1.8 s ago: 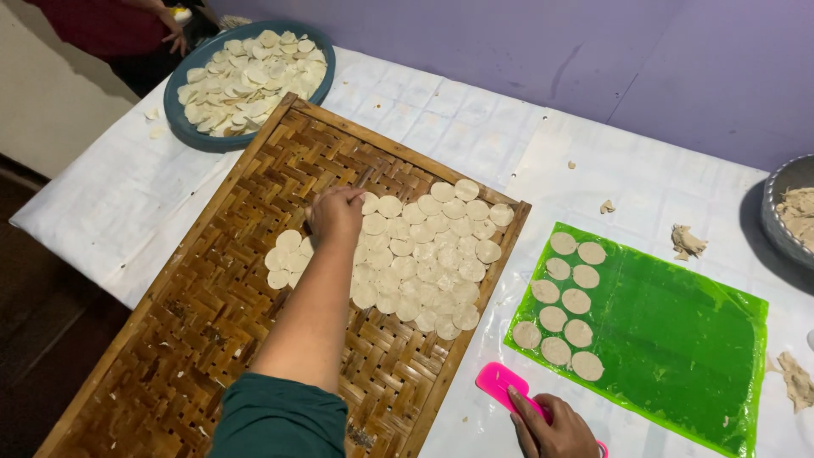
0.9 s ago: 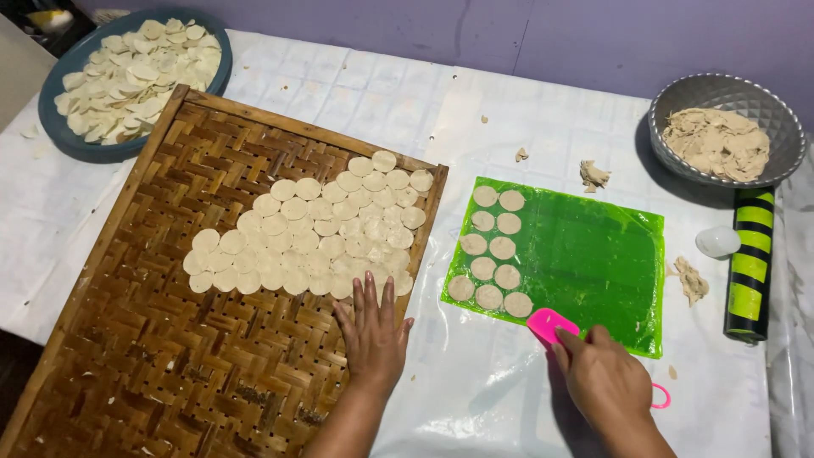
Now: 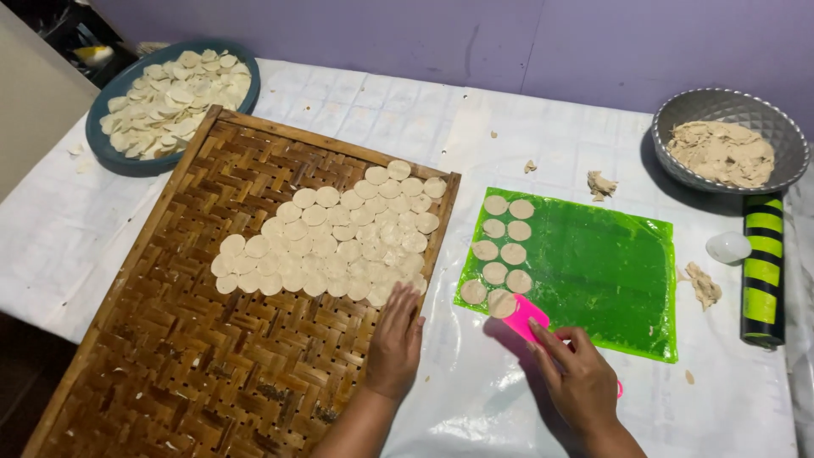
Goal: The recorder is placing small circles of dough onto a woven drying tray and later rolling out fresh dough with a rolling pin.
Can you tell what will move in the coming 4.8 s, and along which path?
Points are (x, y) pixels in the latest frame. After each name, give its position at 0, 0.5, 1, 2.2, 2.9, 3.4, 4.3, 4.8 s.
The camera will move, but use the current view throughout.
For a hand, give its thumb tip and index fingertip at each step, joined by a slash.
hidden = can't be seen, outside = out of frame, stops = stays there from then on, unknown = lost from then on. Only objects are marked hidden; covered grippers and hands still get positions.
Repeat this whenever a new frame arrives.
pink plastic spatula: (524, 317) (464, 346) (471, 355) (555, 285) (529, 276) (465, 304) (482, 339) (506, 334)
small dough circle: (501, 304) (440, 339) (260, 249) (261, 218) stops
small dough circle: (514, 253) (514, 253) (514, 253) (514, 253) (514, 253) (440, 298) (249, 241) (246, 237)
left hand: (425, 320)/(413, 290) (434, 334)/(438, 332) (255, 248)/(257, 244) (380, 273)/(373, 251) (424, 321)/(421, 294) (417, 295)/(439, 301) (254, 244)/(250, 241) (242, 237)/(235, 229)
right hand: (538, 351)/(536, 325) (478, 379)/(469, 350) (484, 381)/(479, 357) (559, 304)/(563, 291) (531, 290)/(535, 284) (484, 328)/(477, 304) (506, 369)/(494, 341) (522, 372)/(515, 344)

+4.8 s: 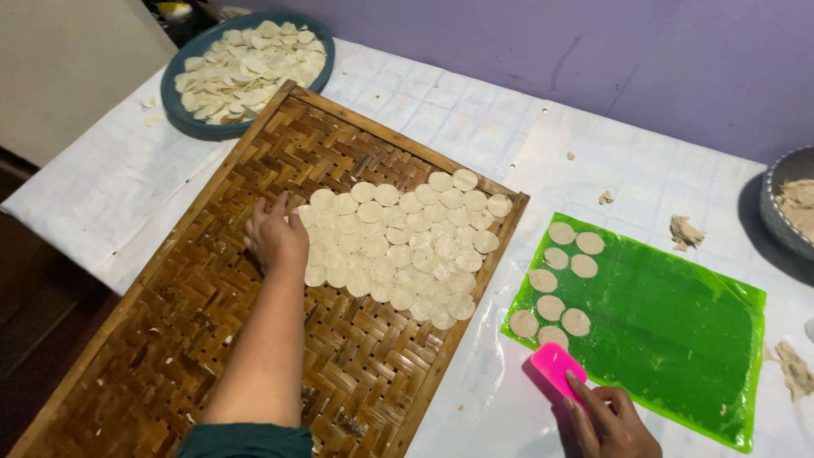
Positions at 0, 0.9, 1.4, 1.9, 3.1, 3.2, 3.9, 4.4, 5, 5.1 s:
pink plastic spatula: (557, 368) (603, 339) (553, 357) (528, 367) (590, 366) (585, 363) (528, 373) (518, 376) (570, 352) (586, 350)
small dough circle: (576, 322) (576, 322) (524, 346) (469, 353) (421, 330) stops
small dough circle: (553, 337) (553, 337) (553, 337) (553, 337) (553, 337) (553, 337) (501, 361) (427, 334) (398, 317) (396, 319)
left hand: (297, 214)/(292, 205) (481, 333)/(481, 307) (499, 334)/(517, 349) (471, 353)/(473, 348) (416, 325)/(406, 304) (415, 325)/(406, 304) (480, 350)/(494, 364) (423, 336)/(418, 334) (389, 322)/(387, 313) (387, 321)/(380, 303)
right hand: (570, 413)/(568, 381) (604, 364)/(609, 354) (572, 394)/(569, 364) (540, 404)/(538, 374) (596, 389)/(601, 373) (589, 388)/(593, 372) (546, 411)/(542, 378) (534, 412)/(529, 381) (575, 385)/(576, 360) (589, 371)/(594, 355)

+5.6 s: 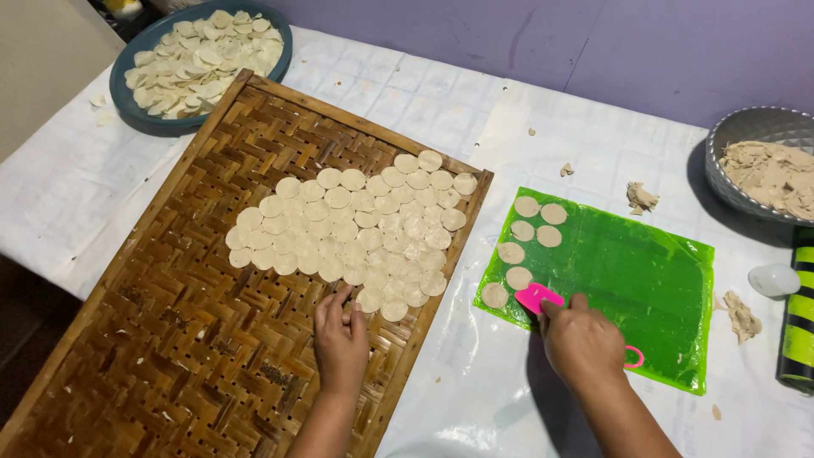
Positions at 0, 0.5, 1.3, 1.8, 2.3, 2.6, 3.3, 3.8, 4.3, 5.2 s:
pink plastic spatula: (538, 299) (541, 288) (471, 332) (485, 336) (498, 329) (495, 331) (572, 280) (561, 257) (509, 282) (477, 335)
small dough circle: (519, 277) (524, 274) (395, 311) (351, 293) (348, 289) (354, 292) (351, 294) (351, 294) (351, 294) hidden
small dough circle: (548, 235) (548, 235) (548, 235) (548, 235) (548, 235) (548, 235) (548, 235) (548, 235) (486, 270) (345, 294)
left hand: (358, 307)/(350, 288) (383, 305)/(385, 297) (397, 313)/(395, 314) (348, 298)/(345, 294) (336, 295)/(342, 284) (347, 290)/(350, 280) (335, 292)/(330, 280) (325, 294)/(325, 285) (413, 297)/(427, 293) (343, 298)/(342, 294)
right hand: (542, 319)/(546, 315) (543, 314)/(545, 299) (488, 364)/(480, 336) (501, 366)/(498, 341) (513, 359)/(510, 333) (509, 361)/(506, 336) (575, 296)/(581, 287) (563, 271)/(566, 271) (522, 304)/(523, 282) (490, 363)/(489, 339)

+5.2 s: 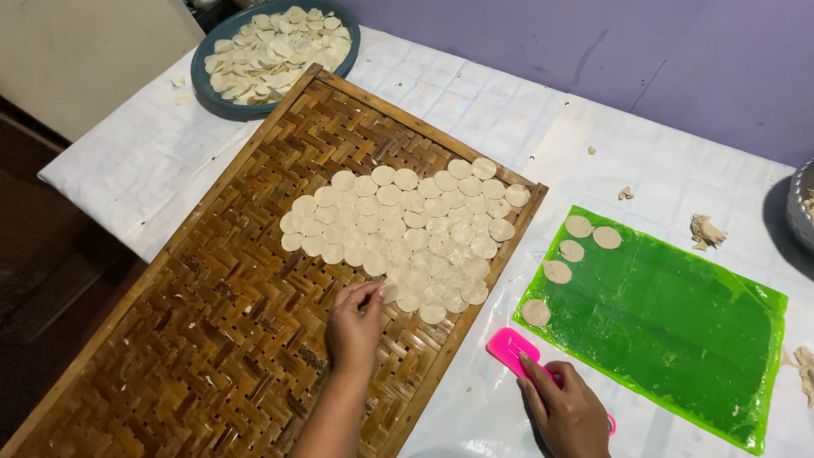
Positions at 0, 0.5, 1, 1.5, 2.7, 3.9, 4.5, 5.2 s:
pink plastic spatula: (513, 351) (533, 340) (621, 268) (623, 256) (502, 342) (569, 340) (533, 336) (528, 351)
small dough circle: (607, 237) (607, 237) (607, 237) (607, 237) (369, 293) (347, 279) stops
small dough circle: (535, 312) (535, 312) (535, 312) (535, 312) (535, 312) (535, 312) (504, 323) (372, 287)
left hand: (383, 295)/(382, 290) (367, 281)/(362, 270) (361, 283)/(344, 267) (359, 282)/(349, 266) (376, 296)/(372, 294) (397, 288)/(391, 272) (472, 317)/(487, 321) (376, 293)/(373, 290)
right hand: (523, 382)/(524, 357) (540, 373)/(541, 346) (625, 278)/(629, 276) (622, 273)/(627, 266) (518, 374)/(512, 344) (572, 364)/(575, 348) (548, 372)/(544, 343) (543, 385)/(539, 356)

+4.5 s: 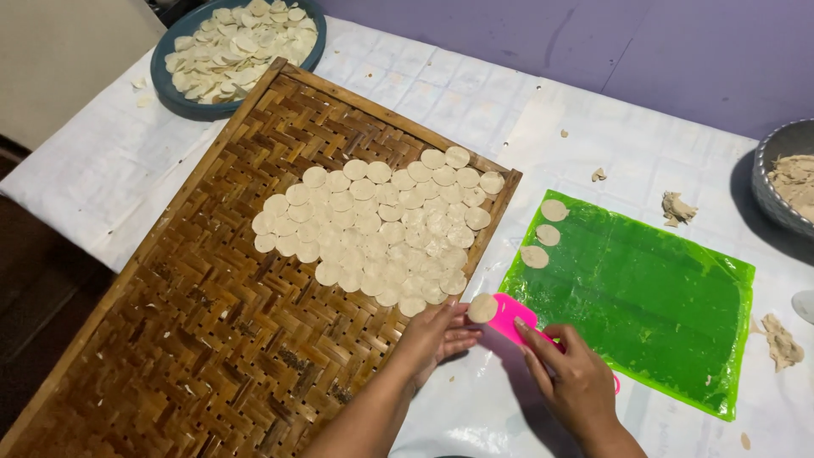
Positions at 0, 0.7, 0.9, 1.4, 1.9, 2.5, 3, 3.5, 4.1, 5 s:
pink plastic spatula: (511, 318) (508, 333) (507, 335) (540, 319) (558, 278) (512, 285) (479, 316) (494, 319) (493, 320) (561, 248)
small dough circle: (482, 308) (350, 280) (312, 270) stops
small dough circle: (534, 257) (534, 257) (534, 257) (534, 257) (534, 257) (498, 271) (444, 299) (302, 269) (284, 264) (288, 264)
left hand: (452, 303)/(467, 306) (354, 286)/(352, 283) (316, 275)/(310, 271) (303, 271)/(298, 259) (375, 284)/(371, 265) (428, 287)/(448, 285) (445, 301)/(445, 299) (305, 272)/(300, 272) (282, 264)/(269, 258) (461, 319)/(462, 299)
right hand: (527, 352)/(522, 324) (523, 366)/(519, 337) (522, 366)/(519, 339) (548, 352)/(549, 328) (559, 293)/(564, 292) (528, 318)/(525, 294) (496, 350)/(490, 324) (505, 347)/(505, 325) (503, 346)/(503, 322) (563, 265)/(566, 259)

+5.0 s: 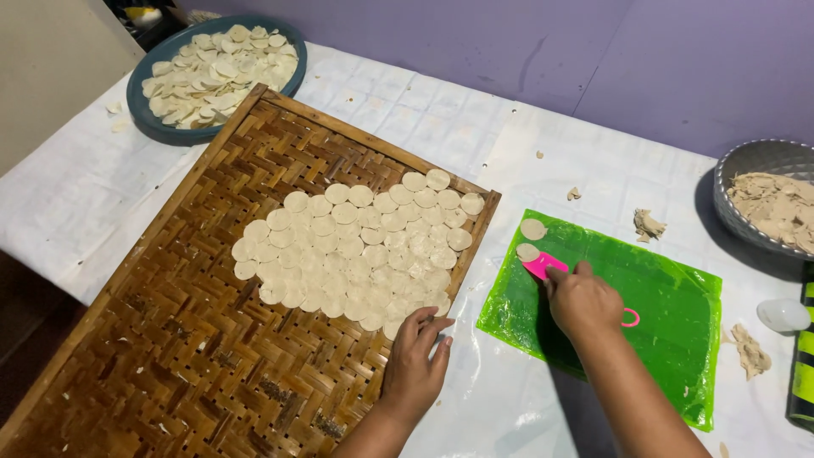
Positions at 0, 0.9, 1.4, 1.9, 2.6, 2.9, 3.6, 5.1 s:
pink plastic spatula: (544, 266) (480, 314) (488, 327) (488, 329) (514, 301) (550, 259) (542, 236) (537, 344)
small dough circle: (528, 253) (457, 304) (374, 201) (377, 184) (376, 184) (376, 184) (376, 184) hidden
small dough circle: (533, 229) (533, 229) (533, 229) (533, 229) (533, 229) (533, 229) (528, 226) (388, 180)
left hand: (448, 342)/(448, 322) (455, 303)/(452, 299) (378, 205)/(377, 206) (373, 181)/(371, 178) (444, 268)/(437, 238) (499, 345)/(506, 320) (489, 319)/(495, 299) (385, 181)/(384, 179)
right hand: (547, 283)/(550, 277) (496, 347)/(488, 320) (497, 355)/(497, 332) (498, 358)/(497, 333) (520, 331)/(522, 309) (554, 272)/(558, 265) (543, 260)/(546, 245) (545, 378)/(549, 355)

